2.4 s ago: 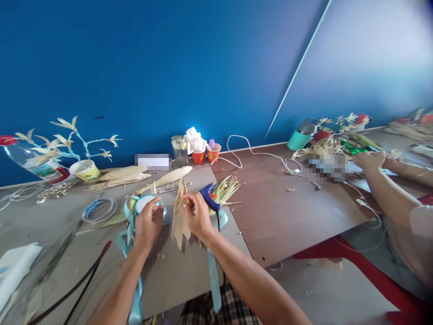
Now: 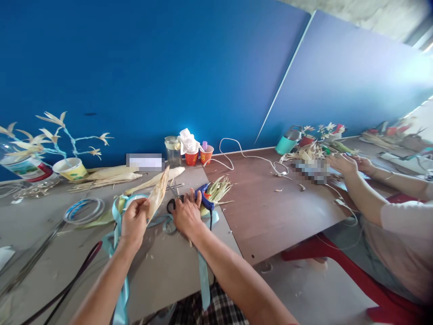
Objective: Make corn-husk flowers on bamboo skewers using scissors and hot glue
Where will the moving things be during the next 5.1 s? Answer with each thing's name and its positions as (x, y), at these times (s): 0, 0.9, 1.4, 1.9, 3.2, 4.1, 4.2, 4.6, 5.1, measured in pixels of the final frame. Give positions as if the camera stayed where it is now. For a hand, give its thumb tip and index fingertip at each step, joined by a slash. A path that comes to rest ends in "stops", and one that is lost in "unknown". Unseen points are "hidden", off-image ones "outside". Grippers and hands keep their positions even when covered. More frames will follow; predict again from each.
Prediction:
dried corn husk: (158, 194) (150, 196) (152, 193) (149, 201) (156, 193) (168, 200) (168, 199) (165, 200) (141, 191)
black-handled scissors: (174, 200) (169, 201) (169, 193) (156, 217) (167, 202) (178, 198) (178, 198) (178, 198) (167, 207)
left hand: (150, 201)/(149, 202) (150, 202)/(150, 203) (141, 200)/(141, 200) (155, 205)/(156, 204) (144, 202)/(145, 207) (166, 211)/(163, 215) (165, 209)/(163, 214) (158, 207)/(157, 211) (139, 202)/(138, 210)
right hand: (174, 211)/(177, 204) (174, 207)/(171, 197) (182, 192)/(184, 192) (162, 207)/(166, 207) (167, 204)/(164, 198) (169, 202)/(178, 193) (169, 202)/(178, 193) (170, 201)/(179, 192) (162, 214)/(163, 203)

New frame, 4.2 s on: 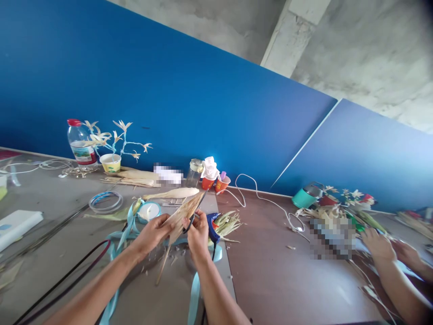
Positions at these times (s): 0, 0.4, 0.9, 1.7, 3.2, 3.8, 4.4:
dried corn husk: (183, 215) (180, 214) (163, 198) hidden (169, 194) (179, 200) (178, 200)
black-handled scissors: (193, 217) (193, 216) (182, 221) (184, 221) (181, 224) (171, 232) (171, 231)
left hand: (177, 224)/(173, 228) (173, 219)/(169, 223) (159, 208)/(154, 215) unknown
right hand: (184, 218)/(192, 212) (185, 217)/(193, 212) (175, 227)/(177, 217) (178, 224)/(184, 214) (176, 229)/(177, 221) (168, 239)/(167, 229) (170, 238)/(163, 235)

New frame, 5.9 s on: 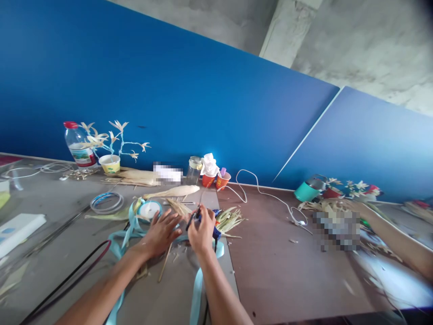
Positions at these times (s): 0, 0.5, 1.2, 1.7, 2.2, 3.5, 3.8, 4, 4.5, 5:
dried corn husk: (179, 208) (179, 208) (178, 205) (183, 207) (181, 203) (171, 206) (171, 205) (170, 205) (162, 200) (154, 196)
black-handled scissors: hidden (195, 209) (201, 209) (204, 208) (196, 212) (190, 215) (190, 215) (190, 215) hidden hidden
left hand: (176, 229)/(182, 217) (182, 234)/(187, 219) (181, 229)/(185, 210) (180, 233)/(189, 218) (174, 215)/(177, 202) (176, 218)/(173, 219) (177, 218)/(173, 215) (175, 216)/(173, 213) (167, 211)/(166, 209) (160, 207)/(158, 203)

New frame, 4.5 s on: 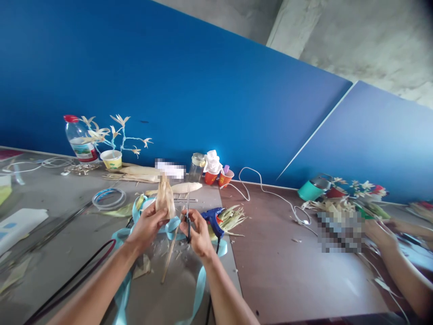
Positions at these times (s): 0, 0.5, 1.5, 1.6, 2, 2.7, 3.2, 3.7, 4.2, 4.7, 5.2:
dried corn husk: (165, 198) (157, 193) (161, 196) (163, 199) (168, 202) (168, 202) (168, 201) (166, 200) (168, 201) (167, 197) (171, 197)
left hand: (170, 209)/(169, 207) (163, 205)/(161, 201) (165, 207)/(162, 205) (166, 209)/(165, 204) (168, 213)/(169, 210) (170, 213)/(172, 209) (167, 207)/(168, 205) (166, 208)/(168, 205) (168, 210)/(169, 209) (157, 199)/(164, 196) (170, 210)/(169, 212)

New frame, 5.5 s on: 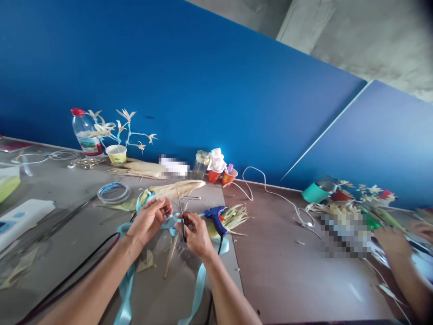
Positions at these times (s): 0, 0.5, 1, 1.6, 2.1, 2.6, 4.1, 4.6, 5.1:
dried corn husk: (176, 190) (170, 196) (167, 201) (167, 202) (171, 201) (167, 200) (161, 197) (165, 199) (173, 202)
black-handled scissors: (182, 219) (176, 228) (173, 230) (175, 230) (177, 228) (175, 231) (179, 230) (180, 228) (180, 226)
left hand: (167, 199)/(164, 201) (161, 195)/(156, 199) (160, 194)/(159, 194) (161, 196)/(160, 187) (163, 195)/(159, 194) (159, 193)/(155, 193) (162, 194)/(160, 197) (166, 196)/(165, 199) (169, 199)/(169, 197)
right hand: (177, 223)/(176, 220) (171, 231)/(170, 228) (169, 237)/(168, 235) (170, 237)/(169, 233) (171, 234)/(170, 228) (169, 237)/(166, 231) (176, 240)/(170, 234) (175, 236)/(170, 231) (172, 234)/(170, 227)

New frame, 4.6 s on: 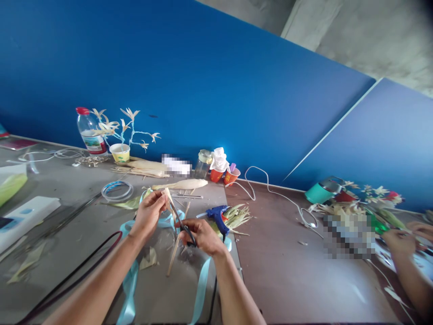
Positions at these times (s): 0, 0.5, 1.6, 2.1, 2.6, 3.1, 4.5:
dried corn husk: (168, 198) (176, 200) (176, 203) (175, 203) (177, 204) (178, 204) (177, 217)
left hand: (169, 194)/(167, 198) (172, 198)/(171, 196) (172, 197)/(172, 199) (169, 196)/(166, 207) (172, 198)/(170, 206) (173, 198)/(171, 205) (173, 201)/(172, 200)
right hand: (178, 235)/(173, 229) (175, 232)/(172, 225) (175, 232)/(176, 228) (175, 233)/(175, 229) (177, 232)/(175, 229) (180, 225)/(178, 223) (192, 221)/(183, 216)

